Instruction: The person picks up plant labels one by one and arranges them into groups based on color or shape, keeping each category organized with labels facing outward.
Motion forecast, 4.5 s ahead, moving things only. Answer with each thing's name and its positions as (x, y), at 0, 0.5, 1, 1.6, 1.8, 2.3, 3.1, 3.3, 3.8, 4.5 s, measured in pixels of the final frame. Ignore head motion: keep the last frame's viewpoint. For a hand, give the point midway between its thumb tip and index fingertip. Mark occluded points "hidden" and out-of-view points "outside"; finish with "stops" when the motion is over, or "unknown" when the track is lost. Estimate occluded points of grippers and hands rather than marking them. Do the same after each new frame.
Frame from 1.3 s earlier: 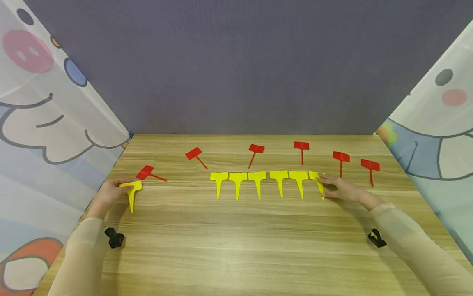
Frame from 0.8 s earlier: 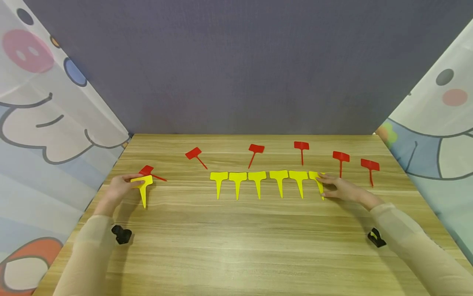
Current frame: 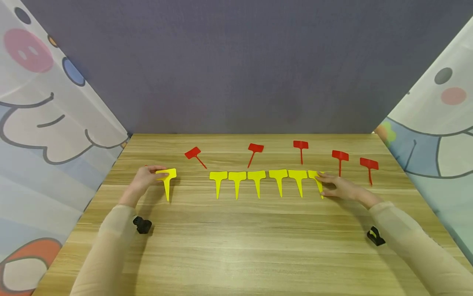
yellow T-shaped plant label: (166, 180) (185, 177) (193, 178) (198, 179) stops
left hand: (163, 173) (182, 170) (193, 171) (198, 173) (199, 173) (199, 175) (199, 175) (199, 175) (195, 170) (180, 168)

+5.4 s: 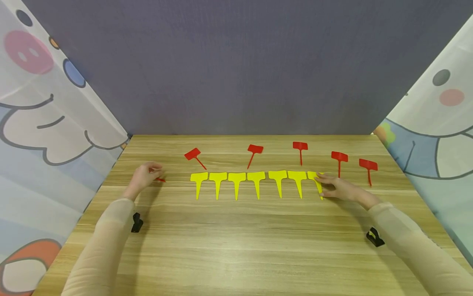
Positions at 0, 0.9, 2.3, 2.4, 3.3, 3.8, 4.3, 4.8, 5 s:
red plant label with thin stem: (152, 173) (152, 173) (148, 173) (148, 173) (149, 173) (152, 172) (161, 175) (171, 178) (175, 179)
left hand: (156, 171) (142, 171) (138, 173) (137, 173) (137, 171) (141, 168) (151, 169) (160, 172) (165, 173)

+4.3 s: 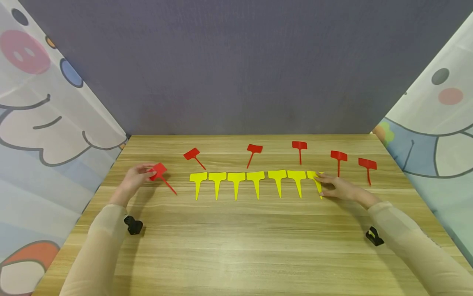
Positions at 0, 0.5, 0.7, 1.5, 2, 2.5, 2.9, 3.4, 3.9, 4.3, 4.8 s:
red plant label with thin stem: (160, 175) (170, 179) (174, 180) (190, 189) (197, 195) (202, 202) (203, 206) (203, 207) (203, 210) stops
left hand: (150, 170) (159, 172) (164, 173) (183, 183) (193, 189) (197, 195) (199, 199) (201, 201) (201, 204) stops

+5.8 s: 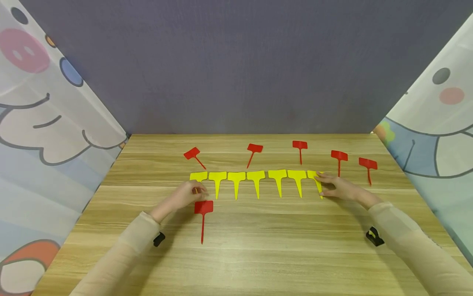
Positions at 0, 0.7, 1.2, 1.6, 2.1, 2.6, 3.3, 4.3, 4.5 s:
left hand: (202, 198) (192, 174) (190, 164) (189, 159) (189, 154) stops

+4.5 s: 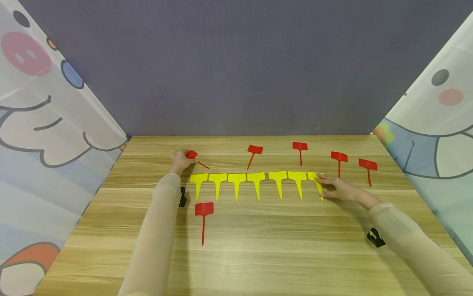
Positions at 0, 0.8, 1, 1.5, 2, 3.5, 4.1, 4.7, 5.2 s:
red plant label with thin stem: (194, 159) (192, 159) (193, 158) (196, 154) (205, 156) (225, 188) (226, 200) (227, 208) (227, 211)
left hand: (190, 156) (189, 153) (187, 151) (187, 147) (198, 149) (223, 180) (227, 193) (228, 201) (229, 205)

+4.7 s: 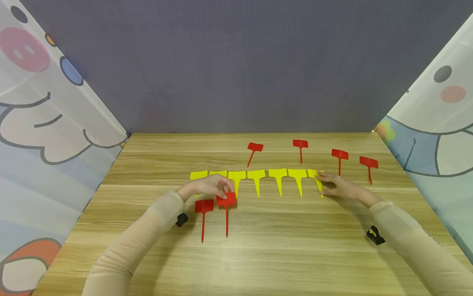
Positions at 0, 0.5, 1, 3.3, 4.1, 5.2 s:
left hand: (228, 199) (229, 202) (228, 204) (212, 207) (206, 221) (205, 227)

